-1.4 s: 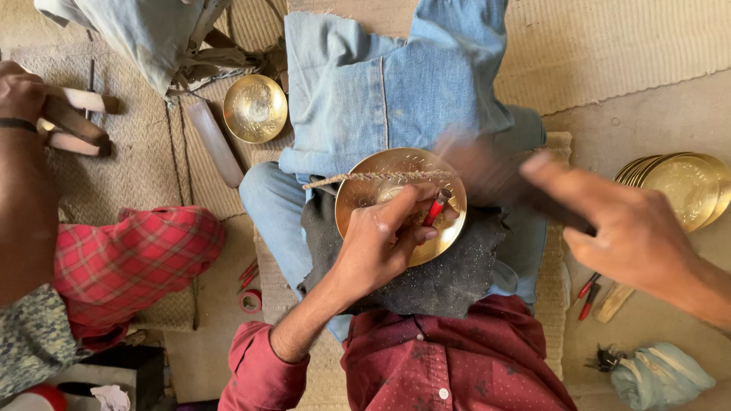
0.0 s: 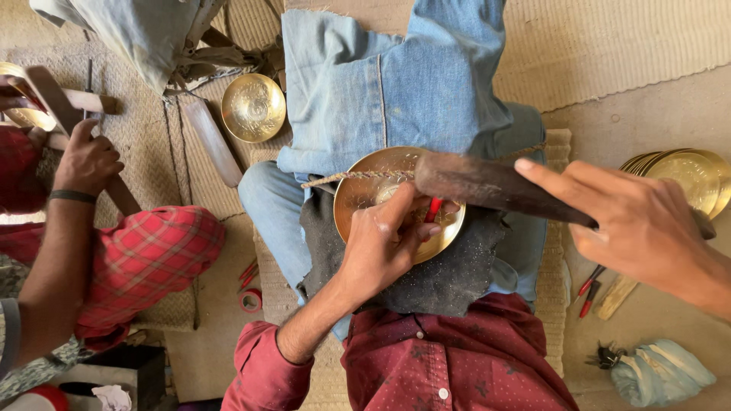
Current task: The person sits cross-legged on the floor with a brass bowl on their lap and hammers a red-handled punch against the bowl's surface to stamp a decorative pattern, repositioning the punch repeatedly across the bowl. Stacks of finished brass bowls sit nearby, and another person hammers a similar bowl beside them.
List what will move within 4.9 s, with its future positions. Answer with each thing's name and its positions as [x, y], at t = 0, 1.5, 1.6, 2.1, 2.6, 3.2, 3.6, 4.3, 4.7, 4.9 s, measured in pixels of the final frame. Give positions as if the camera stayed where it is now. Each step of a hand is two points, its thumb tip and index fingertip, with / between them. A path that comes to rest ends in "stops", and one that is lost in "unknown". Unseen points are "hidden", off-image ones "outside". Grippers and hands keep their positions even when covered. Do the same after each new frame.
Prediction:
dark wooden mallet stick: [548, 194] [554, 130] [541, 187] [547, 138] [549, 191] [543, 174] [549, 191] [539, 183] stops
left hand: [435, 227]/[427, 197] [434, 225]/[427, 183] [435, 225]/[427, 191] [435, 222]/[431, 188] [436, 225]/[436, 193] [438, 228]/[434, 187] stops
right hand: [587, 220]/[532, 166] [557, 213]/[571, 107] [556, 214]/[532, 131] [555, 216]/[552, 102] [587, 214]/[528, 164] [576, 217]/[547, 142] [568, 215]/[534, 148] [594, 214]/[541, 153] [580, 209]/[534, 147] [575, 222]/[537, 150]

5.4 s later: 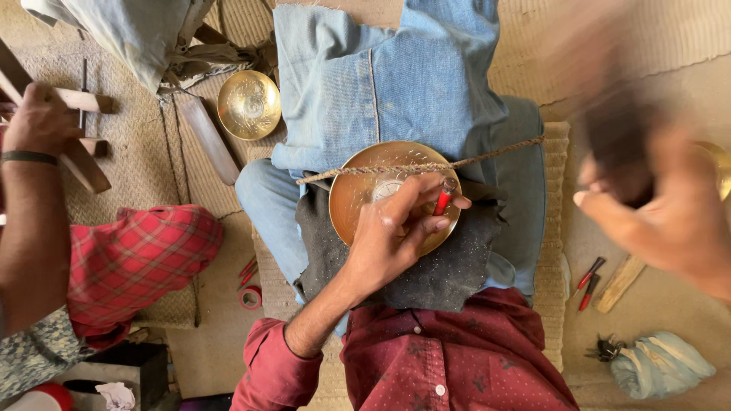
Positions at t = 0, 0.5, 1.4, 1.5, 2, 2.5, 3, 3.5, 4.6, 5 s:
dark wooden mallet stick: [611, 120] [541, 167] [582, 166] [577, 191] [501, 156] [494, 174] [447, 168] [510, 171] [473, 167] [490, 169]
red-handled punch: [442, 201] [439, 198] [372, 210] [365, 213] [369, 223] [378, 225] stops
left hand: [438, 220]/[441, 180] [439, 215]/[435, 177] [389, 217]/[361, 196] [387, 222]/[354, 201] [389, 224]/[350, 213] [391, 229]/[355, 211] [391, 227]/[356, 212] [387, 225]/[351, 208] [388, 226]/[356, 212] [394, 228]/[358, 218]
right hand: [580, 194]/[589, 160] [582, 204]/[545, 141] [524, 209]/[562, 178] [506, 207]/[526, 198] [519, 210]/[534, 133] [518, 175]/[418, 159] [510, 201]/[420, 128] [520, 184]/[402, 154] [528, 187]/[419, 134] [526, 178]/[414, 150]

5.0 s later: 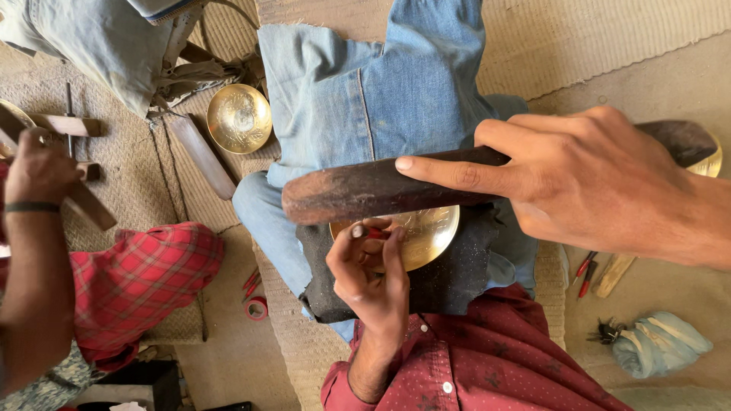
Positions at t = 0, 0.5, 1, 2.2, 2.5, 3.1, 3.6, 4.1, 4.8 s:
dark wooden mallet stick: [485, 174] [502, 171] [513, 171] [505, 170] [504, 168] [519, 167] [584, 158] [576, 150] [514, 177]
red-handled punch: [375, 233] [388, 227] [386, 229] [387, 223] [385, 226] [384, 226] [345, 201] [412, 188] [414, 183]
left hand: [394, 233]/[358, 227] [401, 229]/[364, 215] [398, 226]/[370, 216] [395, 227]/[368, 207] [396, 229]/[367, 214] [398, 225]/[370, 212] [363, 204]/[331, 187] [402, 198]/[410, 176] [407, 199]/[414, 164]
right hand: [521, 178]/[410, 160] [530, 173]/[417, 172] [540, 175]/[420, 164] [550, 171]/[426, 150] [560, 183]/[443, 147] [537, 171]/[426, 148] [519, 186]/[546, 174] [531, 213]/[570, 183] [551, 212]/[567, 161]

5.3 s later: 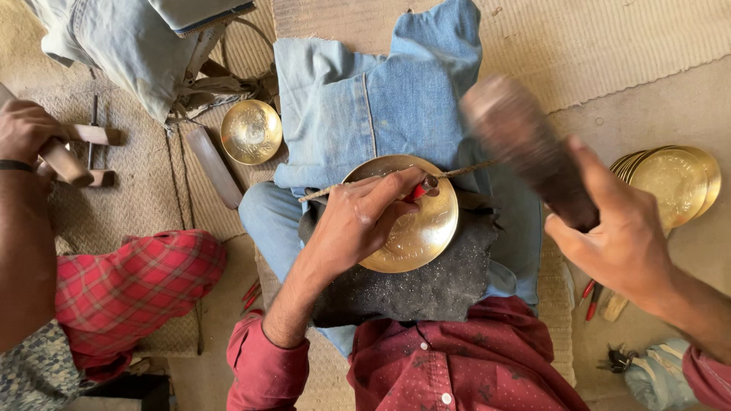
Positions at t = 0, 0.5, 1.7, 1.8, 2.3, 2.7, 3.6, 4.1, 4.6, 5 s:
dark wooden mallet stick: [537, 160] [526, 180] [595, 156] [664, 154] [545, 145] [525, 162] [519, 166] [502, 171] [511, 162] [514, 162]
red-handled punch: [419, 191] [419, 191] [424, 183] [425, 184] [419, 180] [421, 180] [362, 201] [368, 211] [368, 225] [372, 219]
left hand: [413, 209]/[418, 174] [406, 209]/[419, 176] [412, 202]/[424, 168] [414, 205]/[426, 170] [412, 201]/[419, 166] [410, 201]/[421, 165] [374, 206]/[350, 188] [379, 214]/[351, 199] [383, 218]/[362, 211] [382, 215]/[360, 205]
right hand: [552, 214]/[545, 149] [564, 215]/[551, 139] [573, 196]/[614, 161] [572, 197]/[633, 152] [546, 211]/[541, 138] [546, 208]/[545, 132] [554, 203]/[537, 137] [548, 169]/[458, 147] [515, 167]/[420, 145] [529, 174]/[422, 141]

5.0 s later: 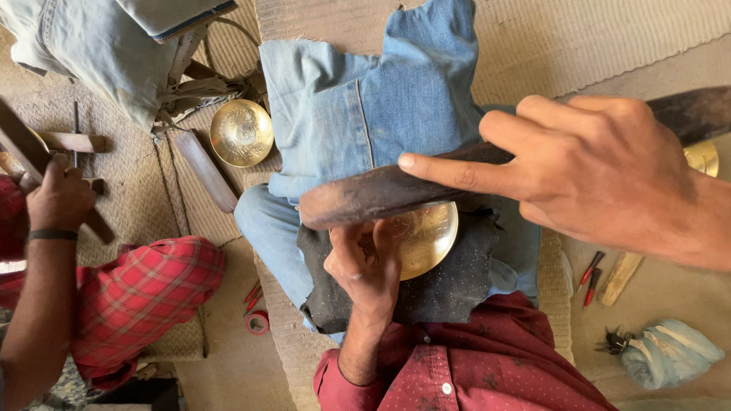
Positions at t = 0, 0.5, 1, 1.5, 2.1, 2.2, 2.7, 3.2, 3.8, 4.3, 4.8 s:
dark wooden mallet stick: [514, 162] [474, 170] [433, 152] [420, 147] [493, 162] [441, 158] [501, 157] [473, 159] [608, 206] [491, 149] [526, 174]
red-handled punch: [370, 220] [375, 214] [375, 213] [365, 210] [364, 215] [362, 209] [364, 213] [366, 209] [398, 216] [405, 199] [405, 200]
engraved brass bowl: [394, 223] [394, 223] [394, 223] [394, 223] [394, 223] [394, 223] [394, 223] [394, 223] [394, 223] [395, 204] [396, 210]
left hand: [381, 215]/[357, 207] [380, 218]/[360, 209] [381, 217]/[358, 208] [379, 214]/[346, 202] [375, 211]/[338, 204] [377, 211]/[340, 204] [377, 211]/[339, 204] [378, 212]/[345, 205] [411, 216]/[401, 207] [396, 201]/[402, 197] [414, 207]/[407, 188]
right hand: [529, 172]/[420, 145] [526, 177]/[423, 136] [527, 154]/[428, 132] [526, 148]/[452, 103] [521, 161]/[407, 146] [517, 159]/[399, 146] [529, 157]/[410, 134] [539, 159]/[414, 134] [520, 230]/[542, 201] [451, 205]/[472, 163] [474, 220]/[496, 186]

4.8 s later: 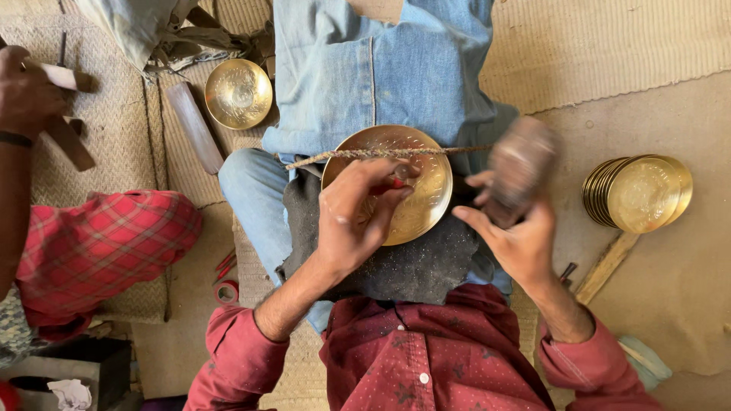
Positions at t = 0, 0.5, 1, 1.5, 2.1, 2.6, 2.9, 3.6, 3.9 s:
dark wooden mallet stick: [516, 174] [617, 176] [665, 200] [619, 184] [621, 180] [606, 185] [581, 184] [629, 164] [598, 186]
red-handled punch: [396, 179] [454, 192] [463, 191] [464, 188] [463, 192] [460, 190] [458, 183] [464, 189] [465, 189]
left hand: [405, 189]/[401, 166] [449, 207]/[462, 174] [455, 205]/[471, 173] [455, 203]/[474, 170] [458, 207]/[474, 170] [448, 202]/[468, 171] [452, 195]/[465, 165] [457, 204]/[476, 169] [455, 201]/[477, 172]
right hand: [460, 212]/[487, 182] [541, 241]/[572, 218] [609, 244]/[700, 204] [615, 237]/[640, 184] [628, 243]/[621, 190] [629, 234]/[662, 173] [611, 225]/[642, 169] [620, 229]/[633, 187] [622, 230]/[652, 160]

